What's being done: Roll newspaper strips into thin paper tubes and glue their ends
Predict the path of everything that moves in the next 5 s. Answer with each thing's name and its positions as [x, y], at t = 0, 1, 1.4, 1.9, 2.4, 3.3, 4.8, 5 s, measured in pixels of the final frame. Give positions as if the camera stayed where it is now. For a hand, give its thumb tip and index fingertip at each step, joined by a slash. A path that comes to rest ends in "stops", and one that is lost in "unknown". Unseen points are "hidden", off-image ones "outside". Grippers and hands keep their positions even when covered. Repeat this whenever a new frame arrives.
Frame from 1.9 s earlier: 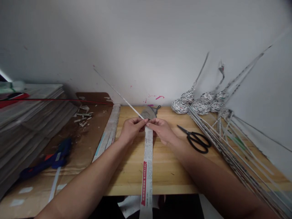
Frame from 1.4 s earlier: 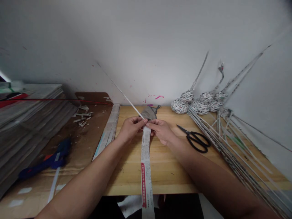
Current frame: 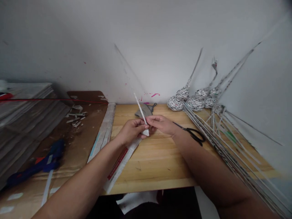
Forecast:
left hand: [150, 126]/[149, 127] [154, 133]/[154, 132] [149, 123]/[149, 122] [144, 119]/[144, 119] [144, 119]/[143, 119] [141, 116]/[139, 118] [154, 132]/[154, 130] [154, 132]/[154, 130]
right hand: [147, 119]/[144, 123] [148, 124]/[150, 125] [147, 117]/[148, 121] [143, 122]/[146, 123] [145, 122]/[145, 124] [137, 127]/[140, 130] [147, 126]/[150, 125] [146, 124]/[150, 124]

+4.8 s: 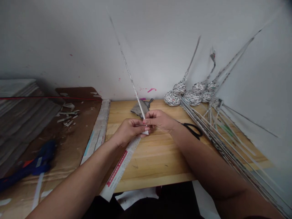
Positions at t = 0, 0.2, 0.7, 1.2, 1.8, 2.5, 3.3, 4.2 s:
right hand: [142, 122]/[146, 122] [142, 121]/[146, 121] [143, 123]/[147, 123] [144, 124]/[144, 127] [143, 123]/[145, 125] [144, 123]/[144, 127] [145, 109]/[142, 115] [143, 118]/[142, 125]

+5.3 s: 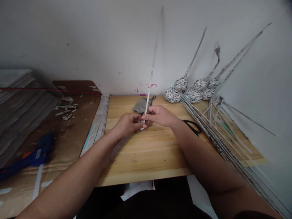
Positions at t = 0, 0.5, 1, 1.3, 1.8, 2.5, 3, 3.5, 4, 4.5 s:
newspaper strip partly rolled into a thin tube: [146, 114] [147, 109] [145, 106] [143, 108] [143, 107] [147, 107] [144, 111] [145, 107] [143, 110] hidden
left hand: [148, 126]/[145, 124] [138, 114]/[139, 104] [144, 112]/[142, 110] [136, 105]/[137, 109] [136, 106]/[137, 109] unknown
right hand: [142, 118]/[144, 119] [143, 112]/[145, 110] [144, 104]/[149, 104] [141, 107]/[146, 107] [143, 105]/[148, 105] [141, 106]/[146, 106] [137, 110]/[142, 111] [141, 106]/[146, 107] [139, 109]/[143, 110] [132, 116]/[134, 124]

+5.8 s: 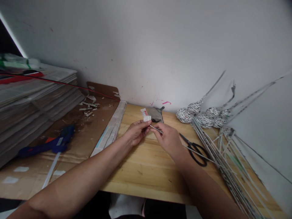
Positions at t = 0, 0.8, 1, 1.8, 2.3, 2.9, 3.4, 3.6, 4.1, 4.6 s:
right hand: [153, 130]/[152, 128] [154, 129]/[153, 133] [154, 129]/[154, 135] [153, 129]/[152, 132] stops

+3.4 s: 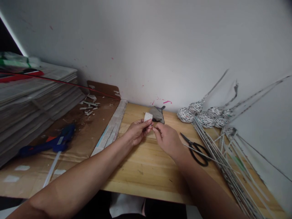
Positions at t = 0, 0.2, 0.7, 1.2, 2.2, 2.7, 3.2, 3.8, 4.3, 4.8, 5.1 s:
left hand: [151, 121]/[150, 121] [151, 120]/[151, 120] [151, 120]/[151, 120] [149, 119]/[151, 120] [150, 120]/[151, 120] [149, 120]/[151, 119] [149, 120]/[151, 120] [149, 119]/[152, 119] [147, 116]/[152, 118] [149, 120]/[152, 120] [149, 120]/[152, 119]

